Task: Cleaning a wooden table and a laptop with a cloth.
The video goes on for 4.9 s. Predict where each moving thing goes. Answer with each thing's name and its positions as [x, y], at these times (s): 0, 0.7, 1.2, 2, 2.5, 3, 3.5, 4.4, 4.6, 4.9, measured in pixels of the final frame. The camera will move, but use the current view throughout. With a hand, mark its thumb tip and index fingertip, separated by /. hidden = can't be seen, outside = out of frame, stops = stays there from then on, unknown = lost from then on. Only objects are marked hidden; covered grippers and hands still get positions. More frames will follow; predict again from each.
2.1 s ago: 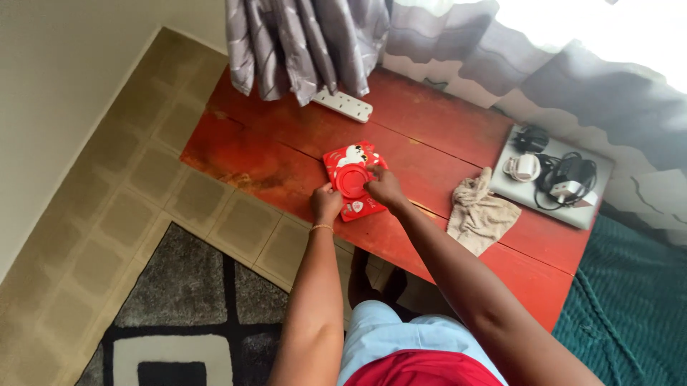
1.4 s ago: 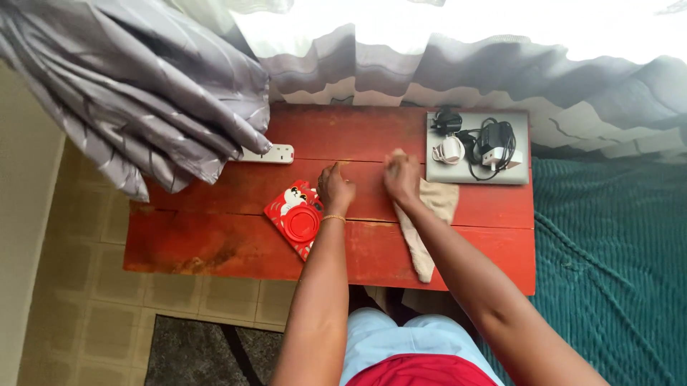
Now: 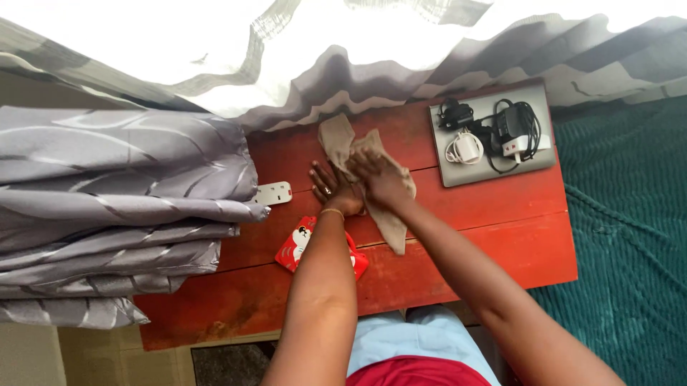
beige cloth: [376, 180] [380, 177] [372, 138] [365, 166] [381, 153] [389, 144] [361, 150] [360, 169] [372, 171] [397, 147]
right hand: [363, 178]/[351, 159] [386, 185]/[376, 173] [383, 138]/[372, 127] [362, 200]/[350, 168] [371, 181]/[362, 150] [363, 161]/[377, 135] [350, 154]/[346, 144] [368, 177]/[347, 161] [384, 174]/[361, 166] [395, 141]/[398, 124]

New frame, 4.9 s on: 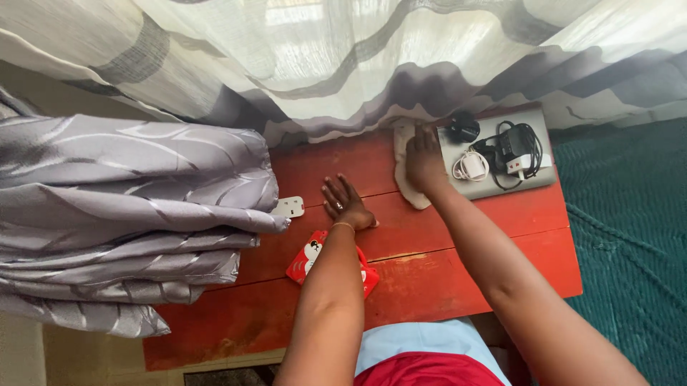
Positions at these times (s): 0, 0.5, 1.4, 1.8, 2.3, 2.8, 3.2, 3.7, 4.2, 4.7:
beige cloth: [410, 165] [398, 186] [404, 179] [398, 194] [398, 179] [381, 190] [387, 209] [428, 225] [495, 255] [556, 261]
left hand: [378, 224]/[337, 174] [379, 220]/[335, 175] [377, 227]/[336, 176] [378, 223]/[337, 175] [381, 229]/[338, 179] [374, 210]/[339, 181] [324, 201]/[326, 186] [362, 214]/[351, 195] [418, 217]/[404, 184] [434, 194]/[424, 169]
right hand: [408, 159]/[411, 142] [394, 186]/[406, 169] [405, 173]/[413, 154] [403, 189]/[406, 172] [372, 181]/[384, 141] [351, 191]/[345, 164] [346, 218]/[334, 204] [397, 226]/[391, 203] [469, 268]/[445, 236] [559, 203]/[563, 192]

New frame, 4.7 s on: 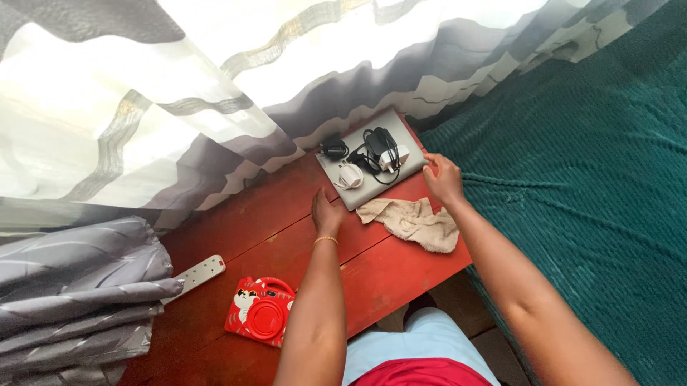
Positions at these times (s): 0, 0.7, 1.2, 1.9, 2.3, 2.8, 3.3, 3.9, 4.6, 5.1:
beige cloth: [414, 222] [414, 222] [414, 222] [414, 222] [414, 222] [414, 222] [414, 222] [422, 204] [391, 150] [396, 141]
silver laptop with chargers on its lid: [371, 159] [378, 159] [377, 165] [339, 205] [308, 229] [305, 227] [302, 225] [285, 225] stops
left hand: [336, 204]/[320, 186] [332, 179]/[331, 176] [339, 177]/[338, 179] [295, 217]/[297, 221] [263, 245]/[269, 247] [267, 244]/[266, 253] [263, 236]/[237, 239] [366, 209]/[350, 187] [374, 196]/[359, 171] [383, 186]/[357, 169]
right hand: [423, 167]/[423, 157] [400, 127]/[406, 122] [394, 126]/[411, 127] [351, 166]/[370, 161] [316, 190]/[338, 184] [313, 189]/[335, 184] [326, 187]/[334, 185] [382, 195]/[391, 190] [365, 167]/[354, 147] [364, 162]/[353, 147]

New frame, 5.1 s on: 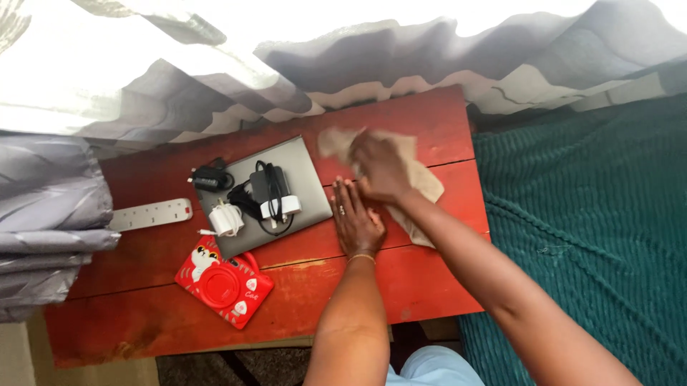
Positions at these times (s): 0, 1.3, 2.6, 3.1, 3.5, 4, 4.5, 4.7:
beige cloth: [395, 177] [423, 175] [401, 184] [438, 163] [405, 178] [409, 168] [412, 164] [402, 172]
right hand: [360, 173]/[355, 150] [403, 156]/[400, 123] [372, 174]/[366, 143] [420, 142]/[433, 111] [379, 171]/[370, 148] [379, 153]/[366, 135] [382, 153]/[368, 139] [374, 159]/[361, 149]

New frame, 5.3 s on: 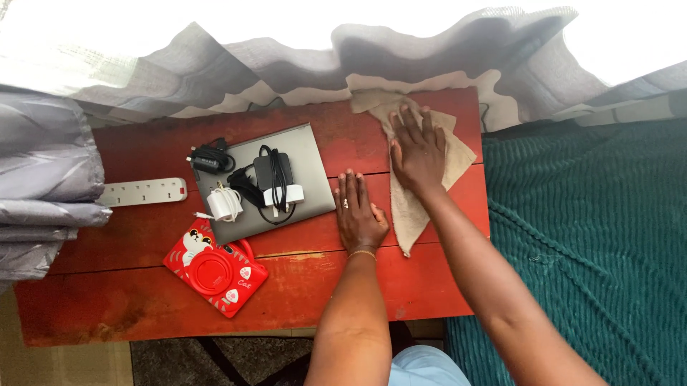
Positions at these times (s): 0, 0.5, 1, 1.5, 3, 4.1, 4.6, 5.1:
beige cloth: [419, 159] [400, 173] [400, 173] [433, 162] [451, 143] [398, 197] [372, 199] [372, 164]
left hand: [372, 206]/[356, 172] [368, 204]/[354, 172] [366, 203]/[355, 171] [428, 158]/[408, 127] [461, 162]/[456, 108] [406, 191]/[383, 152] [371, 184]/[331, 166] [378, 149]/[336, 118]
right hand: [391, 144]/[393, 119] [450, 170]/[462, 148] [446, 198]/[481, 184] [443, 202]/[479, 188] [442, 206]/[476, 191] [436, 203]/[469, 190] [441, 203]/[473, 190] [448, 201]/[480, 188]

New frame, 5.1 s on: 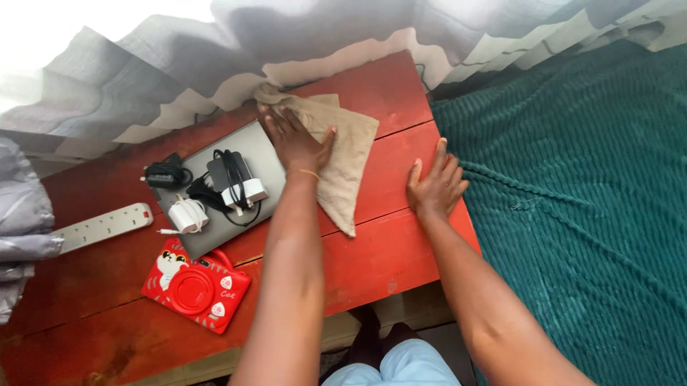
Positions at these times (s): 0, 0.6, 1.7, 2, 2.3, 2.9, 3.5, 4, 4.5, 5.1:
beige cloth: [333, 145] [331, 143] [359, 194] [368, 180] [387, 147] [427, 116] [369, 168] [376, 154] [430, 129] [402, 166]
left hand: [334, 128]/[284, 107] [333, 123]/[283, 104] [379, 181]/[315, 165] [386, 162]/[324, 145] [411, 130]/[349, 109] [456, 126]/[410, 85] [390, 158]/[338, 127] [386, 135]/[335, 130] [440, 145]/[425, 105] [406, 161]/[388, 128]
right hand: [418, 162]/[446, 140] [419, 160]/[446, 137] [419, 162]/[448, 140] [421, 160]/[451, 138] [423, 160]/[453, 137] [428, 161]/[459, 134] [427, 164]/[457, 142] [427, 167]/[457, 143] [430, 169]/[457, 146] [425, 169]/[453, 147]

